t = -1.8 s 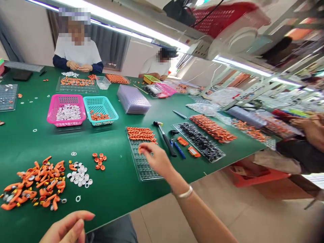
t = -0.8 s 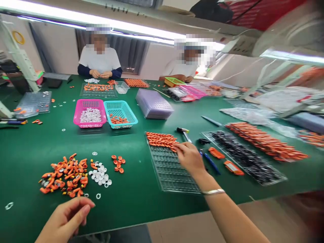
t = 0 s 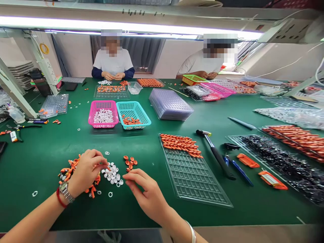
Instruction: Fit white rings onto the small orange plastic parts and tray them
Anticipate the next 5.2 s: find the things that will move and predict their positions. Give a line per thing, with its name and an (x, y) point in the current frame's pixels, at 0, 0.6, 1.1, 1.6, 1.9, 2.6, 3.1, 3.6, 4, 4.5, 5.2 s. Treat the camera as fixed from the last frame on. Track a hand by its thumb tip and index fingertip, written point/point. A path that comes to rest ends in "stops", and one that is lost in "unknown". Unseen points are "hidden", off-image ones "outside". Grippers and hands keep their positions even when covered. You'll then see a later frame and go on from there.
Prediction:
orange plastic earbud part: hidden (122, 203) (127, 214) (128, 218) (129, 220) (144, 210) (145, 205) (136, 210) (133, 211) (134, 212) (128, 215)
small white plastic ring: hidden hidden hidden hidden hidden hidden hidden (122, 208) (121, 210) (123, 211) (120, 215)
left hand: (105, 163)/(107, 167) (115, 208)/(114, 203) (110, 212)/(115, 212) (110, 211)/(119, 202) (110, 214)/(119, 204) (113, 189)/(114, 192) (122, 182)/(125, 188) (123, 212)/(126, 206) (121, 213)/(126, 210) (120, 213)/(125, 200) (115, 216)/(118, 201)
right hand: (128, 180)/(122, 179) (121, 210)/(124, 201) (123, 211)/(119, 214) (125, 210)/(121, 219) (127, 211)/(122, 222) (136, 206)/(137, 212) (136, 201)/(138, 206) (128, 209)/(131, 214) (124, 210)/(129, 215) (126, 213)/(131, 217) (126, 220)/(123, 216)

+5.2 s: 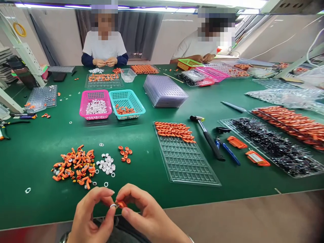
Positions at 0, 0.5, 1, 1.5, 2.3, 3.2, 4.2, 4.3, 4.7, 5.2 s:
orange plastic earbud part: (122, 205) (122, 201) (119, 205) (124, 201) (149, 184) (135, 196) (133, 203) (134, 205) (133, 203) (128, 200)
small white plastic ring: (113, 206) (115, 197) (118, 194) (120, 195) (144, 183) (126, 195) (127, 207) (127, 209) (125, 206) (122, 202)
small round orange cap: hidden hidden hidden hidden hidden (123, 196) (124, 203) (124, 204) (125, 207) (121, 202)
left hand: (109, 207)/(111, 193) (114, 202)/(109, 179) (116, 199)/(115, 201) (120, 195)/(121, 199) (131, 167)/(136, 169) (123, 198)/(123, 191) (120, 213)/(128, 212) (119, 214)/(127, 216) (121, 212)/(126, 209) (117, 206)/(116, 197)
right hand: (120, 210)/(117, 207) (124, 206)/(122, 198) (120, 213)/(118, 200) (120, 212)/(123, 200) (146, 182)/(147, 187) (131, 196)/(134, 201) (127, 209)/(130, 209) (124, 210)/(129, 209) (119, 206)/(128, 207) (123, 203)/(122, 206)

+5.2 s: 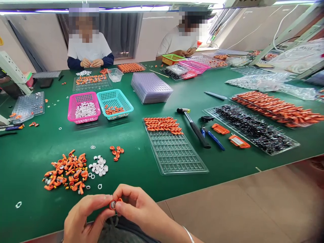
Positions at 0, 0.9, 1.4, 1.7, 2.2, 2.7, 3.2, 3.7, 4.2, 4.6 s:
orange plastic earbud part: (119, 202) (116, 215) (118, 218) (119, 218) (116, 216) (117, 218) (115, 217) (114, 220) (126, 225) (117, 219)
left hand: (109, 209)/(107, 201) (115, 220)/(116, 219) (114, 223)/(117, 221) (114, 223)/(119, 220) (112, 222)/(116, 220) (111, 223)/(115, 220) (111, 220)/(118, 224) (114, 221)/(119, 214) (114, 223)/(122, 231) (120, 223)/(117, 218)
right hand: (111, 206)/(114, 208) (120, 217)/(118, 206) (120, 223)/(120, 212) (120, 222)/(120, 214) (117, 222)/(118, 215) (118, 219)/(118, 214) (117, 221)/(117, 215) (116, 226)/(118, 212) (116, 238)/(119, 232) (117, 221)/(114, 215)

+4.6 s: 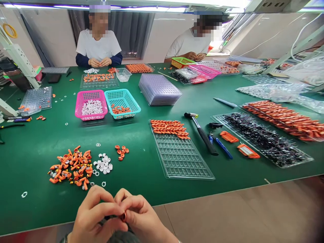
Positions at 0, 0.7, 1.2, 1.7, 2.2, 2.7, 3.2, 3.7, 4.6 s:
orange plastic earbud part: (124, 216) (124, 218) (118, 215) (119, 209) (120, 209) (119, 205) (120, 210) (119, 210) (119, 204)
small round orange cap: hidden hidden hidden (125, 210) (127, 214) (123, 218) (120, 224) (117, 218) hidden
left hand: (127, 220)/(124, 215) (120, 218)/(122, 222) (118, 202)/(118, 203) (118, 204)/(116, 204) (116, 209)/(117, 208) (119, 212)/(117, 215) (119, 210)/(118, 213) (120, 207)/(116, 210) (119, 208)/(117, 212)
right hand: (124, 218)/(120, 212) (124, 221)/(124, 213) (122, 206)/(120, 200) (130, 204)/(128, 211) (121, 214)/(118, 205) (120, 209)/(122, 204) (123, 216)/(116, 225) (118, 217)/(118, 234) (119, 212)/(121, 197)

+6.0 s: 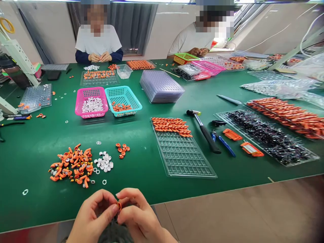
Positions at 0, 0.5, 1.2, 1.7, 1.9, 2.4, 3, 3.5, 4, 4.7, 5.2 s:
orange plastic earbud part: (119, 206) (121, 215) (122, 207) (123, 207) (124, 207) (125, 209) (127, 210) (123, 205) (120, 203) (117, 202) (117, 202)
left hand: (121, 205)/(118, 210) (121, 203)/(120, 208) (118, 208)/(117, 217) (119, 209)/(117, 219) (119, 209)/(119, 220) (121, 208)/(120, 207) (119, 212)/(125, 204) (115, 206)/(122, 203) (116, 207)/(122, 203) (114, 205)/(119, 204) (114, 204)/(119, 205)
right hand: (124, 215)/(119, 228) (118, 213)/(117, 208) (120, 213)/(120, 208) (122, 210)/(119, 209) (121, 210)/(119, 209) (124, 211)/(121, 210) (127, 210)/(123, 210) (126, 214)/(121, 206) (125, 207)/(119, 206) stops

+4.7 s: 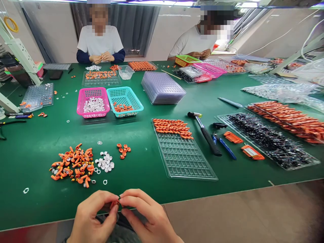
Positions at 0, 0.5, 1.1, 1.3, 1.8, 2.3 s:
left hand: (114, 205)/(120, 204) (115, 204)/(120, 204) (112, 206)/(123, 204) (114, 206)/(121, 203) (118, 207)/(121, 206) (123, 211)/(122, 207)

